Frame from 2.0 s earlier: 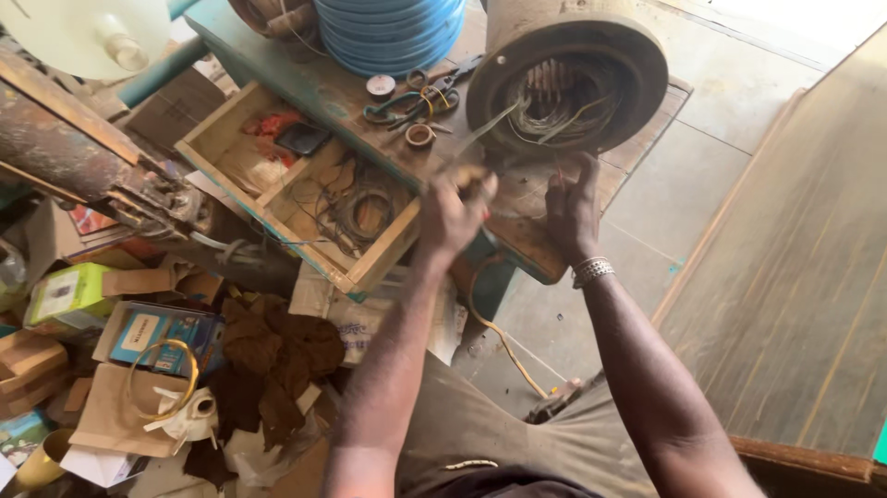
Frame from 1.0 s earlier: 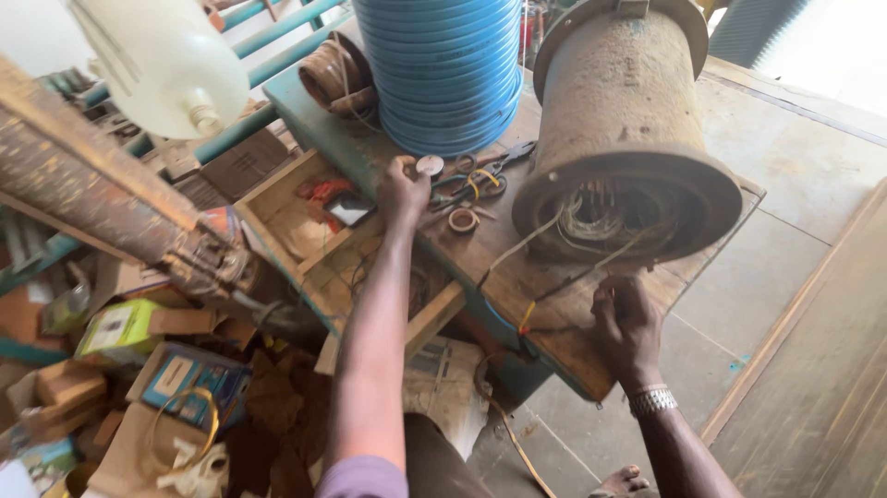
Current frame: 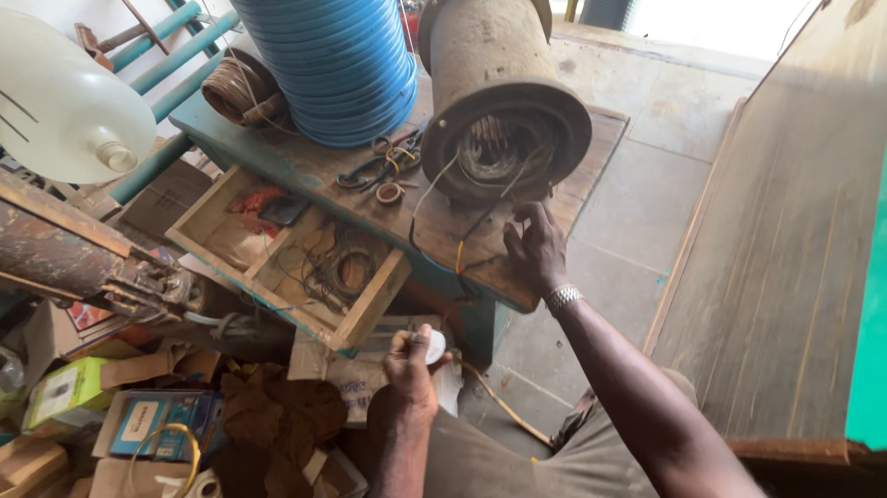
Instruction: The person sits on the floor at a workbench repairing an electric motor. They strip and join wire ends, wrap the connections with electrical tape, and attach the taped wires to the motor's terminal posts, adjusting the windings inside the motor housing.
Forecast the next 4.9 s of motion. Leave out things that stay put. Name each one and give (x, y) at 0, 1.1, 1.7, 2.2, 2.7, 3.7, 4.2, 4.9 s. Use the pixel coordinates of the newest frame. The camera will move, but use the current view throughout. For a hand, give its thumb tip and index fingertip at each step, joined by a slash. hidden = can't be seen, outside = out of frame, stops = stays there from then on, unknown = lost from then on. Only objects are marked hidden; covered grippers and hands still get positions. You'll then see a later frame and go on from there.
black electrical tape roll: (431, 346) (512, 377) (479, 390) (532, 397) (530, 364) (460, 264) (473, 276) (379, 242)
left hand: (422, 325)/(422, 339) (518, 395)/(515, 390) (463, 385)/(454, 370) (505, 374)/(486, 369) (514, 366)/(505, 351) (483, 279)/(487, 269) (503, 281)/(510, 277) (400, 274)/(414, 261)
right hand: (508, 226)/(517, 212) (519, 387)/(525, 378) (501, 411)/(489, 379) (503, 385)/(509, 366) (512, 371)/(512, 352) (513, 274)/(512, 272) (518, 261)/(517, 261) (490, 303)/(481, 310)

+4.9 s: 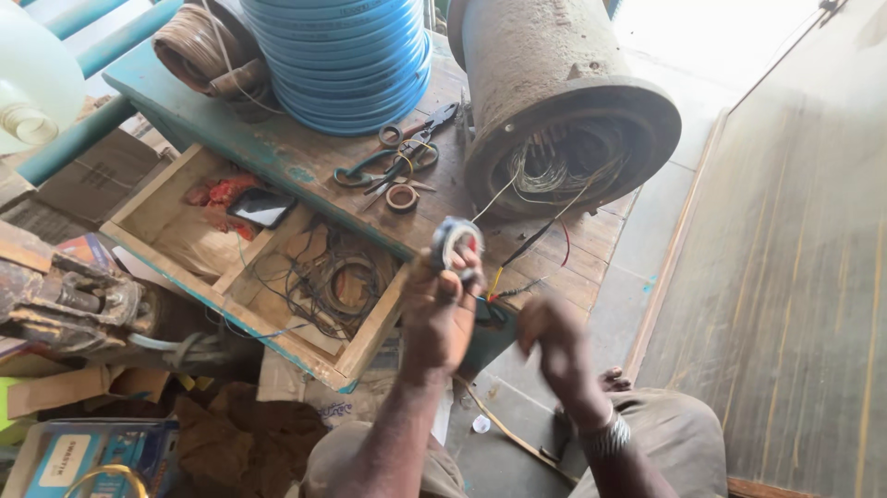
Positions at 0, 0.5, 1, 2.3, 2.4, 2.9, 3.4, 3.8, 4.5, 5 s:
black electrical tape roll: (457, 245) (501, 277) (503, 283) (527, 356) (522, 354) (541, 334) (532, 329) (529, 331) (524, 329) (532, 338)
left hand: (456, 281)/(467, 264) (467, 276)/(491, 281) (475, 282)/(496, 284) (510, 351)/(525, 345) (505, 351)/(522, 342) (513, 329)/(524, 308) (521, 328)/(514, 311) (513, 323)/(512, 312) (511, 321)/(508, 311) (507, 326)/(511, 333)
right hand: (542, 313)/(529, 320) (524, 298)/(530, 265) (528, 308)/(522, 309) (528, 371)/(539, 345) (526, 367)/(536, 341) (546, 331)/(549, 310) (530, 344)/(546, 332) (524, 343)/(545, 335) (517, 343)/(539, 334) (541, 333)/(537, 313)

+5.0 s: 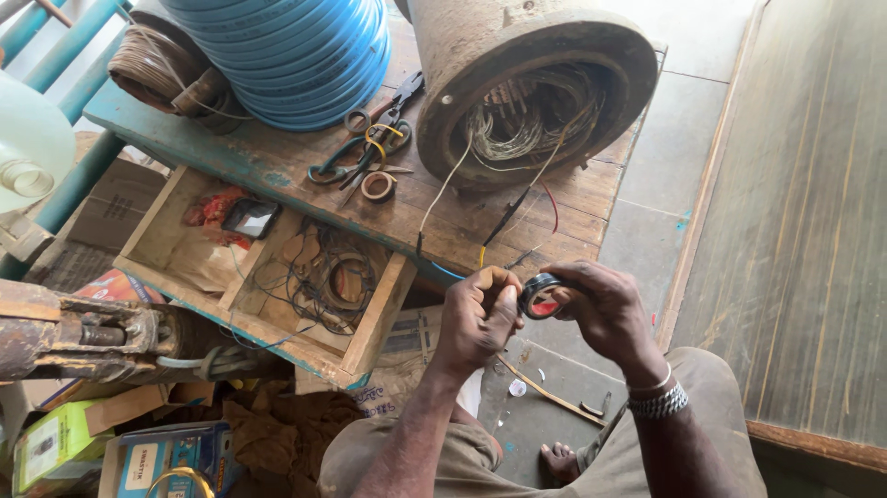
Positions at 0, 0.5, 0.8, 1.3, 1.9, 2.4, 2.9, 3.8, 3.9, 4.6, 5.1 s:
black electrical tape roll: (543, 296) (525, 350) (501, 330) (524, 260) (533, 313) (538, 264) (528, 255) (522, 263) (523, 263) (516, 255) (512, 255)
left hand: (514, 288)/(519, 294) (493, 267)/(500, 272) (488, 255)/(500, 245) (524, 276)/(532, 276) (520, 291)/(531, 305) (529, 293)/(541, 265) (520, 279)/(529, 261) (513, 278)/(520, 273) (514, 284)/(521, 271) (503, 266)/(498, 251) (498, 266)/(488, 256)
right hand: (552, 289)/(546, 269) (522, 357)/(497, 348) (510, 352)/(510, 333) (545, 283)/(549, 280) (649, 176)/(641, 185) (526, 287)/(528, 238) (515, 286)/(528, 230) (504, 293)/(516, 240) (505, 292)/(518, 237) (515, 282)/(529, 264) (516, 280)/(516, 264)

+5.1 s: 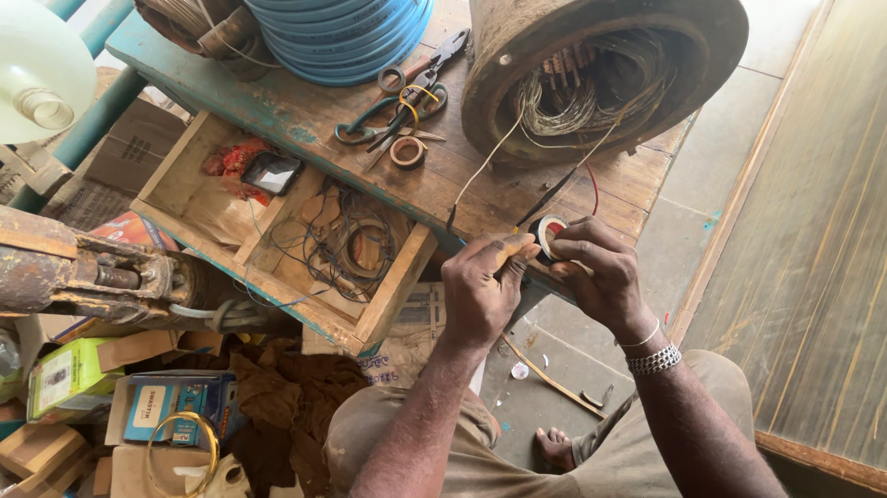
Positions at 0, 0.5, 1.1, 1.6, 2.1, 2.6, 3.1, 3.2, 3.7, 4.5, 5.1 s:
black electrical tape roll: (550, 238) (546, 239) (542, 236) (538, 237) (538, 241) (533, 237) (528, 243) (530, 242) (533, 242) stops
left hand: (535, 248)/(526, 237) (529, 245)/(520, 240) (522, 237)/(516, 235) (517, 236)/(513, 235) (518, 236)/(511, 237) (513, 241)/(507, 236) (507, 247)/(504, 241) (509, 245)/(504, 241) (515, 240)/(510, 237) (521, 233)/(519, 229) (515, 227)/(517, 231)
right hand: (550, 264)/(552, 247) (542, 269)/(545, 251) (542, 262)/(543, 248) (543, 261)/(541, 247) (540, 266)/(542, 251) (530, 263)/(535, 248) (525, 272)/(531, 256) (526, 268)/(533, 253) (528, 270)/(539, 252) (541, 260)/(550, 250) (535, 267)/(546, 253)

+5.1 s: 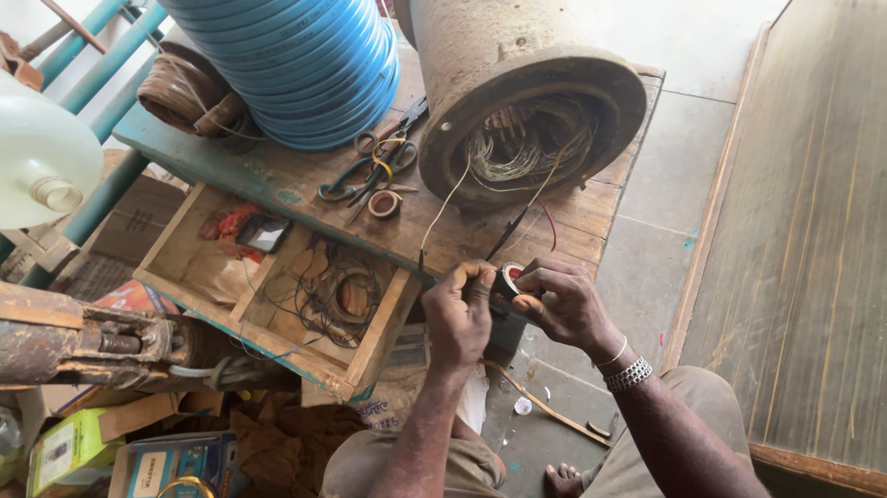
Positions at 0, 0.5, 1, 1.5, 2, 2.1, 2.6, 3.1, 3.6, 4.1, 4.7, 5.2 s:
black electrical tape roll: (511, 281) (510, 284) (509, 288) (512, 296) (584, 221) (570, 230) (580, 203) (593, 194) (625, 132) (644, 161) (542, 242) (496, 238)
yellow spliced wire: (489, 257) (488, 259) (488, 258) (487, 259) (495, 264) (496, 264) (502, 262) (516, 172) (489, 219) (464, 253) (483, 270) (463, 253)
red spliced wire: (553, 245) (553, 245) (553, 245) (553, 245) (553, 245) (553, 245) (553, 245) (553, 245) (526, 199) (524, 229) (507, 247) (500, 242)
white and blue spliced wire: (421, 250) (421, 250) (421, 250) (421, 250) (421, 250) (421, 250) (421, 250) (421, 250) (388, 210) (374, 218) (370, 224) (368, 228)
left hand: (488, 268)/(491, 272) (489, 266)/(491, 275) (491, 268)/(490, 274) (484, 268)/(489, 278) (494, 274)/(494, 246) (492, 275)/(495, 249) (597, 317)/(577, 258) (559, 273)/(513, 196) (487, 251)/(472, 214) (492, 267)/(480, 240) (482, 252)/(481, 248) (477, 249)/(470, 223)
right hand: (511, 304)/(521, 289) (512, 306)/(522, 294) (513, 307)/(522, 299) (515, 321)/(530, 310) (563, 249)/(571, 215) (550, 252)/(556, 226) (565, 231)/(568, 210) (582, 210)/(581, 198) (639, 147)/(628, 137) (674, 150)/(656, 147) (556, 248)/(535, 245) (507, 260)/(499, 248)

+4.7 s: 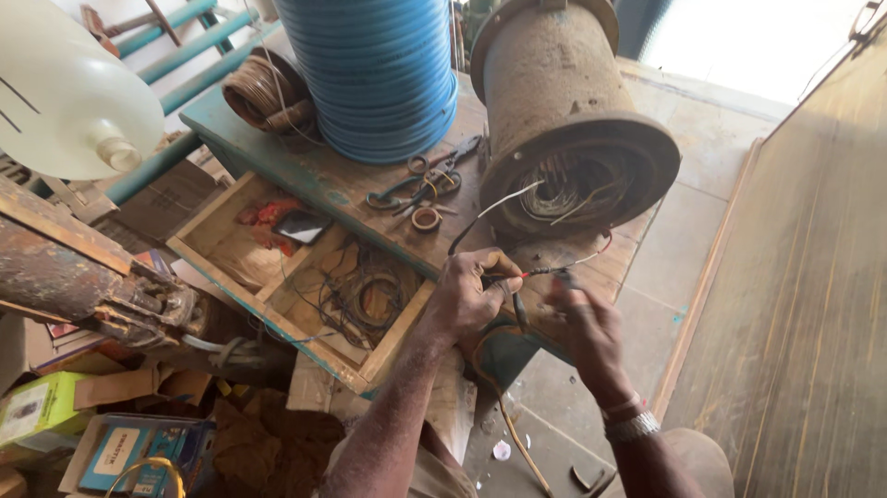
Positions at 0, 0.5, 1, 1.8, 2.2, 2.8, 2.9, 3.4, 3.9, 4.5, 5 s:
black electrical tape roll: (564, 284) (523, 273) (519, 285) (516, 292) (520, 295) (531, 289) (523, 269) (520, 262) (513, 284) (506, 304) (513, 237)
yellow spliced wire: (514, 296) (499, 278) (511, 305) (504, 307) hidden hidden hidden hidden hidden hidden hidden
red spliced wire: (563, 267) (556, 259) (559, 255) (552, 252) (544, 254) (534, 251) (551, 238) hidden hidden (525, 251) hidden
white and blue spliced wire: (471, 224) (468, 226) (466, 222) (462, 217) (461, 220) (458, 232) (450, 229) (456, 235) (462, 230) (426, 220) (407, 227)
left hand: (516, 280)/(515, 276) (513, 276)/(510, 253) (511, 274)/(518, 261) (515, 262)/(507, 265) (511, 282)/(511, 272) (516, 281)/(506, 272) (513, 277)/(504, 276) (506, 270)/(506, 263) (493, 276)/(504, 270) (484, 287)/(499, 278) (494, 274)/(492, 272)
right hand: (577, 291)/(556, 285) (531, 294)/(524, 283) (528, 303)/(518, 290) (524, 307)/(513, 295) (529, 312)/(518, 299) (517, 316)/(578, 276) (512, 295)/(567, 250) (519, 248)/(535, 240) (511, 252)/(513, 258) (519, 298)/(508, 285) (514, 255)/(520, 208)

